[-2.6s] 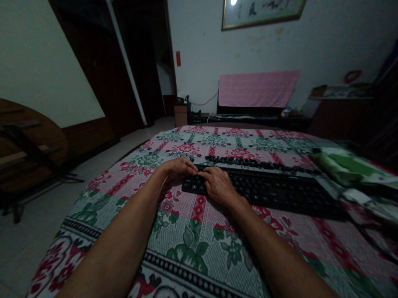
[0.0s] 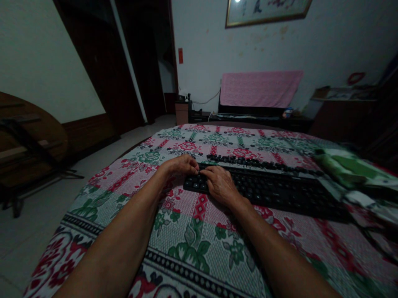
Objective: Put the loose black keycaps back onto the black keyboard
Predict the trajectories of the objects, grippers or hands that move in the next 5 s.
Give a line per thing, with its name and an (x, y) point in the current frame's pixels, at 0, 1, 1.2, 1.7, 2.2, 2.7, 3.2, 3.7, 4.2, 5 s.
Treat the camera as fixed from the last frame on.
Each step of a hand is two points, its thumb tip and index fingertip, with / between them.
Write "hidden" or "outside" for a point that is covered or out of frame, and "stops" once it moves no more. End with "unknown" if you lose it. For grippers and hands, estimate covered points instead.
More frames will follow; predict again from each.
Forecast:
right hand: (209, 180)/(200, 172) (209, 180)/(201, 176) (209, 180)/(200, 176) (209, 179)/(199, 172) (209, 179)/(200, 171) (201, 170)/(196, 165) (201, 171)/(197, 170) stops

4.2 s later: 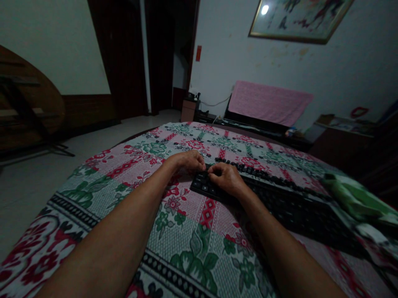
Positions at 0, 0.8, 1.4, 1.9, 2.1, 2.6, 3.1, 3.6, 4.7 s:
left hand: (203, 170)/(205, 172) (204, 172)/(204, 174) (206, 174)/(205, 175) (206, 174)/(207, 174) (206, 174)/(206, 175) (207, 171)/(206, 172) (211, 169)/(212, 171) (213, 169)/(214, 170) (207, 170)/(211, 170)
right hand: (213, 174)/(209, 173) (212, 174)/(207, 172) (212, 174)/(207, 172) (212, 174)/(208, 171) (218, 168)/(214, 164) (219, 168)/(215, 165) (217, 170)/(214, 170) (218, 170)/(215, 169) (214, 173)/(208, 170)

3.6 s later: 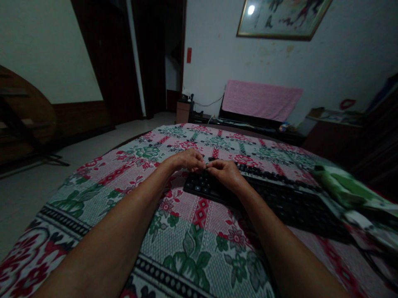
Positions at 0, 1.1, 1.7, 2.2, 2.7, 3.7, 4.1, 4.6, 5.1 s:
left hand: (204, 168)/(205, 169) (199, 170)/(203, 170) (198, 172)/(204, 172) (199, 172)/(203, 172) (200, 172)/(201, 172) (199, 173)/(200, 173) (197, 172)/(198, 173) (196, 160)/(194, 159) (193, 160)/(193, 160)
right hand: (210, 169)/(207, 168) (205, 173)/(200, 170) (206, 173)/(202, 174) (204, 172)/(204, 175) (201, 169)/(204, 176) (202, 170)/(204, 177) (204, 170)/(205, 175) (212, 165)/(208, 168) (210, 167)/(208, 172)

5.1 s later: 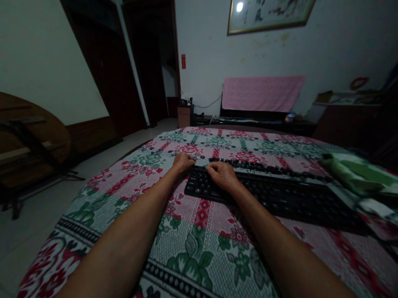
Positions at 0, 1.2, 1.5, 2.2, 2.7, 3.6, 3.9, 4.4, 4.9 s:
black keycap: hidden (212, 161) (211, 162) (199, 169) (194, 172) stops
left hand: (193, 163)/(193, 162) (210, 164)/(213, 157) (209, 164)/(213, 158) (196, 172)/(202, 169) (191, 175)/(197, 174) (189, 177)/(196, 177) stops
right hand: (208, 167)/(207, 172) (215, 160)/(213, 162) (215, 161)/(213, 162) (204, 171)/(200, 168) (198, 173)/(196, 170) (199, 174)/(196, 174) stops

